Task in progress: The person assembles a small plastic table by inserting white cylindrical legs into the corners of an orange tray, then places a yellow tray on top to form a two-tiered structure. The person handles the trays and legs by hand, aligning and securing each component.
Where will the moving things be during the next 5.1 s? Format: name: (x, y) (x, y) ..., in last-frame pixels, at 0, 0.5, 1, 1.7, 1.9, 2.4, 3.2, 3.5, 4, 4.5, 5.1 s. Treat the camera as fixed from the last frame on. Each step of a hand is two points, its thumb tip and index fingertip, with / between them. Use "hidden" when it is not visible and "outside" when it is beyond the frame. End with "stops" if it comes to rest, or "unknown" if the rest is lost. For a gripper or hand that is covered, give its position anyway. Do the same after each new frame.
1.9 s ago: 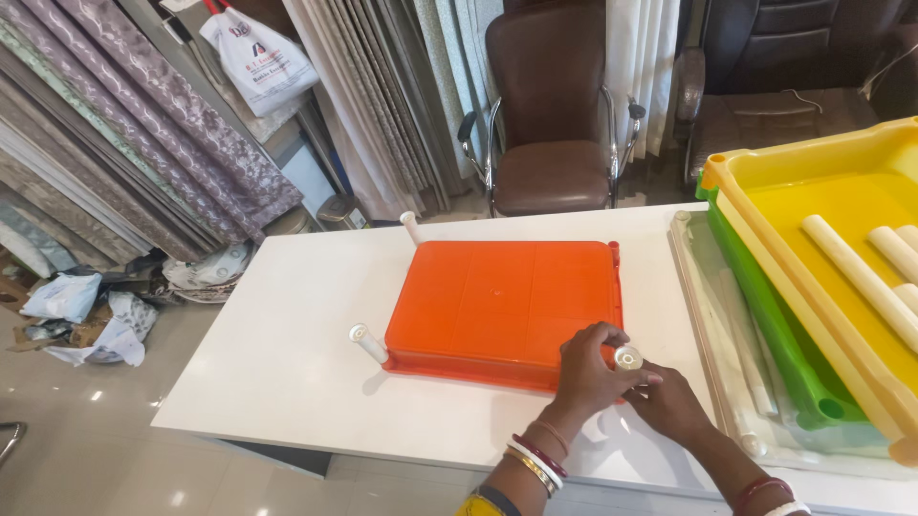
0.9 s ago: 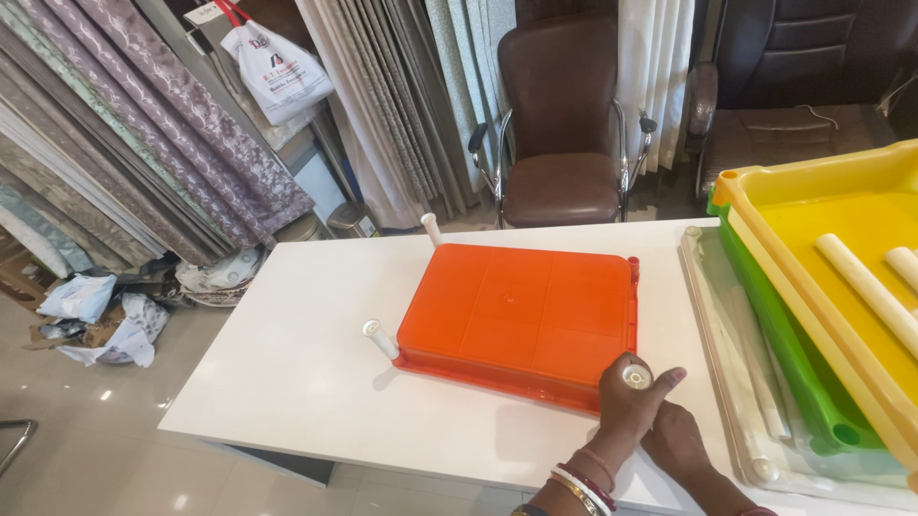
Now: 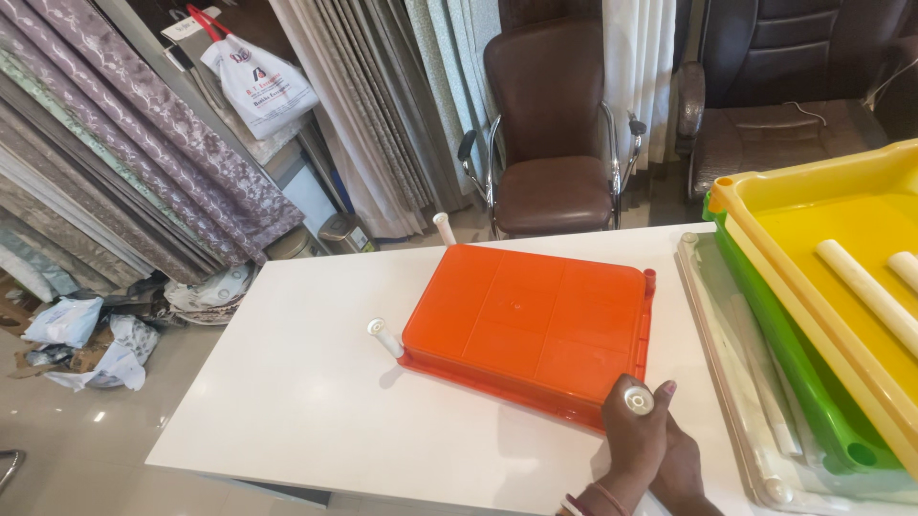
orange plastic tray: (526, 327) (520, 333) (511, 340) (510, 339) (512, 339) (513, 337) (511, 339) (507, 340) (519, 331) (519, 344) (518, 355)
short white plastic leg: (637, 406) (641, 410) (637, 405) (640, 405) (641, 405) (645, 404) (646, 405) (638, 402) (644, 399) (660, 403) (670, 405)
left hand: (673, 384)/(648, 404) (677, 426)/(650, 426) (682, 383)/(650, 406) (680, 390)/(657, 399) (678, 388)/(652, 409) (687, 408)/(660, 414) (688, 424)/(656, 426) (667, 399)/(645, 386) (680, 406)/(659, 413) (685, 425)/(659, 401) (644, 456)/(656, 387)
right hand: (633, 441)/(642, 413) (631, 445)/(641, 433) (633, 444)/(640, 432) (641, 441)/(646, 431) (642, 439)/(646, 433) (644, 438)/(649, 427) (635, 440)/(645, 429) (644, 434)/(650, 427) (636, 431)/(646, 419) (651, 434)/(659, 418) (656, 422)/(658, 386)

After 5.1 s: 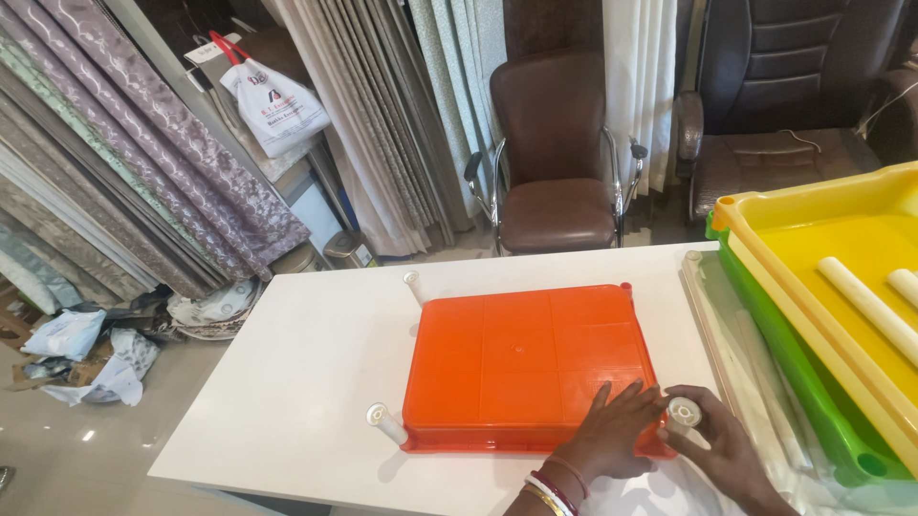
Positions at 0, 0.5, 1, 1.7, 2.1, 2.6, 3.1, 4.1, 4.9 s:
short white plastic leg: (680, 419) (680, 412) (678, 417) (682, 416) (681, 414) (679, 413) (688, 399) (665, 417) (665, 417)
short white plastic leg: hidden hidden hidden hidden hidden hidden outside outside (641, 265)
left hand: (653, 469)/(665, 400) (641, 432)/(656, 382) (639, 435)/(651, 382) (642, 434)/(649, 378) (655, 435)/(646, 380) (659, 428)/(646, 374) (717, 391)/(721, 381) outside (644, 283)/(633, 271)
right hand: (666, 435)/(667, 399) (660, 395)/(654, 410) (662, 431)/(666, 397) (673, 432)/(678, 405) (678, 433)/(682, 406) (666, 429)/(678, 404) (739, 410)/(746, 378) outside (642, 279)/(635, 255)

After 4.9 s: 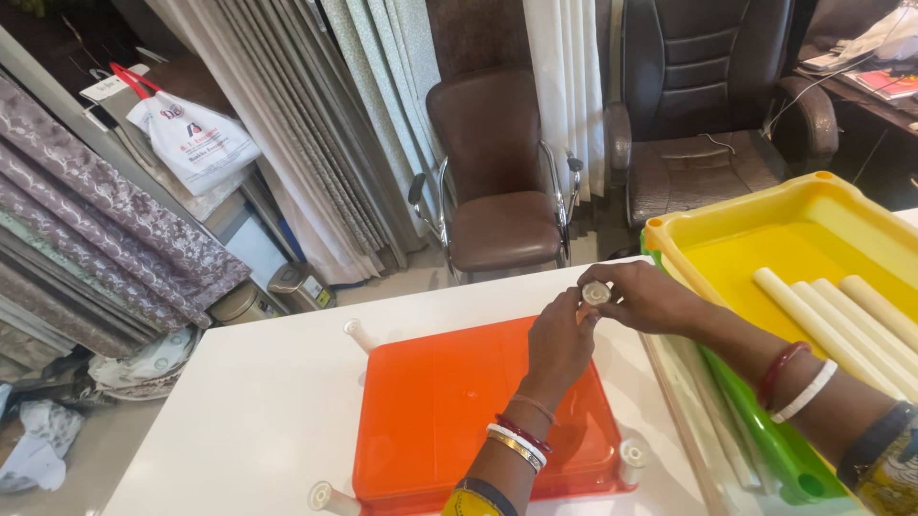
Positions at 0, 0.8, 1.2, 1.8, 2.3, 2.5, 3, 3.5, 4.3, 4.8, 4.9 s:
short white plastic leg: (592, 298) (585, 304) (589, 291) (577, 288) (573, 289) (575, 288) (577, 289) (571, 302) (581, 300) (571, 306) (571, 307)
left hand: (597, 314)/(585, 302) (595, 332)/(586, 298) (597, 345)/(570, 303) (597, 345)/(554, 304) (596, 345)/(555, 304) (595, 345)/(554, 304) (594, 348)/(557, 304) (586, 334)/(570, 307) (595, 339)/(576, 327) (583, 327)/(570, 326) (583, 329)/(573, 328)
right hand: (595, 310)/(585, 285) (583, 311)/(594, 294) (590, 290)/(605, 281) (576, 286)/(584, 275) (572, 290)/(576, 276) (573, 288)/(580, 275) (573, 287)/(583, 278) (565, 303)/(575, 293) (579, 304)/(594, 290) (565, 322)/(559, 297) (564, 319)/(567, 305)

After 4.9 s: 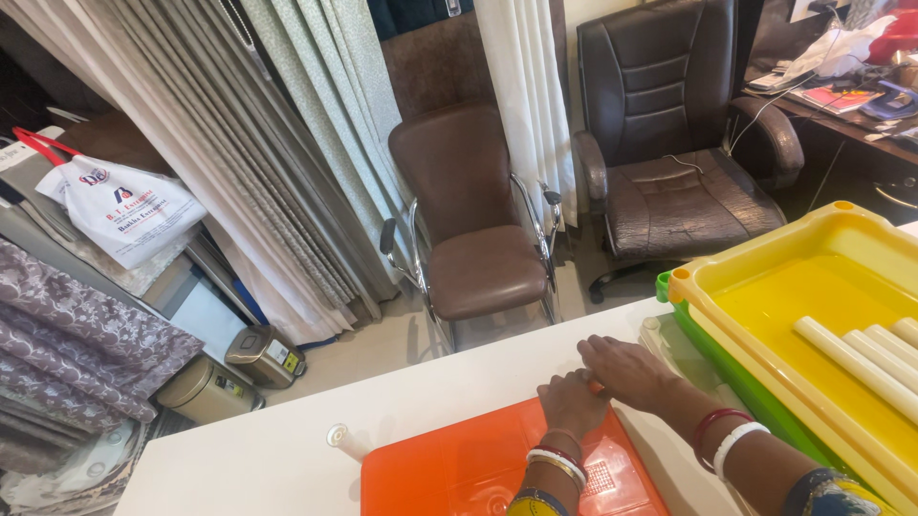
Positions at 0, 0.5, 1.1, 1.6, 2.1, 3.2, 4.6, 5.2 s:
left hand: (611, 389)/(597, 386) (610, 388)/(596, 385) (630, 404)/(602, 386) (632, 414)/(598, 375) (629, 409)/(598, 378) (618, 451)/(578, 368) (637, 476)/(602, 389) (639, 464)/(604, 377)
right hand: (590, 381)/(591, 364) (590, 375)/(588, 352) (585, 358)/(603, 344) (582, 361)/(587, 345) (579, 366)/(585, 339) (595, 361)/(586, 338) (595, 359)/(584, 337) (600, 351)/(602, 340)

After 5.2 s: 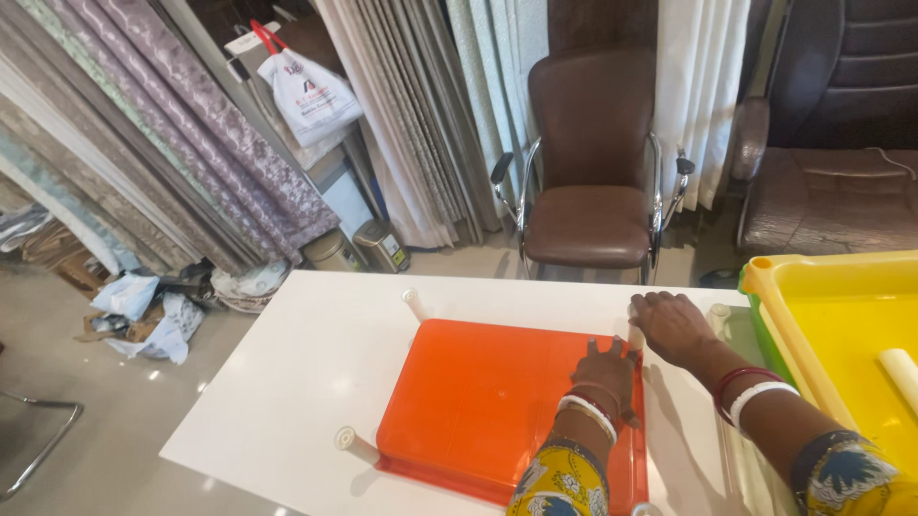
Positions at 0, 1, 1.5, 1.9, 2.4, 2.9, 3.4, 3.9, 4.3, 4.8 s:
orange plastic tray: (509, 411) (509, 411) (509, 411) (509, 411) (509, 411) (509, 411) (509, 411) (509, 411) (509, 411) (528, 418)
short white plastic leg: (645, 512) (645, 512) (645, 512) (645, 512) (645, 512) (645, 512) (645, 512) (645, 512) (660, 512) (678, 512)
left hand: (631, 429)/(632, 348) (635, 419)/(637, 338) (635, 424)/(637, 347) (638, 426)/(627, 342) (635, 424)/(636, 345) (636, 425)/(636, 342) (637, 399)/(620, 347) (538, 417)/(526, 382) (480, 448)/(465, 406) (373, 448)/(364, 438)
right hand: (634, 323)/(642, 314) (634, 312)/(637, 293) (615, 284)/(631, 316) (638, 274)/(626, 303) (626, 319)/(635, 302) (629, 302)/(641, 306) (614, 382)/(634, 360) (592, 507)/(602, 434) (632, 486)/(659, 446) (659, 502)/(699, 478)

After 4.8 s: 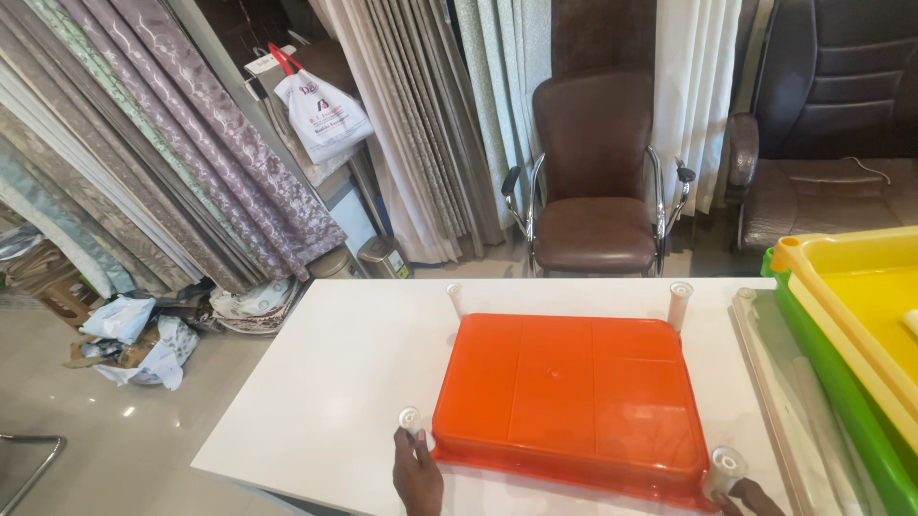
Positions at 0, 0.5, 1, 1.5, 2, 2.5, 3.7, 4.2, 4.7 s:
orange plastic tray: (568, 398) (608, 366) (590, 308) (596, 332) (614, 344) (608, 347) (609, 362) (620, 379) (610, 351)
short white plastic leg: (723, 473) (769, 320) (644, 190) (624, 192) (671, 293) (712, 381) (746, 420) (768, 486) hidden
short white plastic leg: (677, 304) (667, 280) hidden hidden hidden hidden hidden hidden hidden
left hand: (421, 433)/(409, 425) (433, 355)/(422, 349) (491, 365)/(459, 313) (469, 328)/(459, 296) (463, 286)/(458, 269) (468, 321)/(467, 306) (565, 462)/(579, 440) (613, 463)/(635, 414) (702, 453)/(699, 442)
right hand: (704, 464)/(739, 439) (551, 457)/(515, 417) (523, 339)/(493, 307) (512, 297)/(488, 291) (472, 304)/(438, 268) (453, 396)/(462, 332) (622, 450)/(631, 401) (633, 470)/(650, 402) (703, 488)/(707, 411)

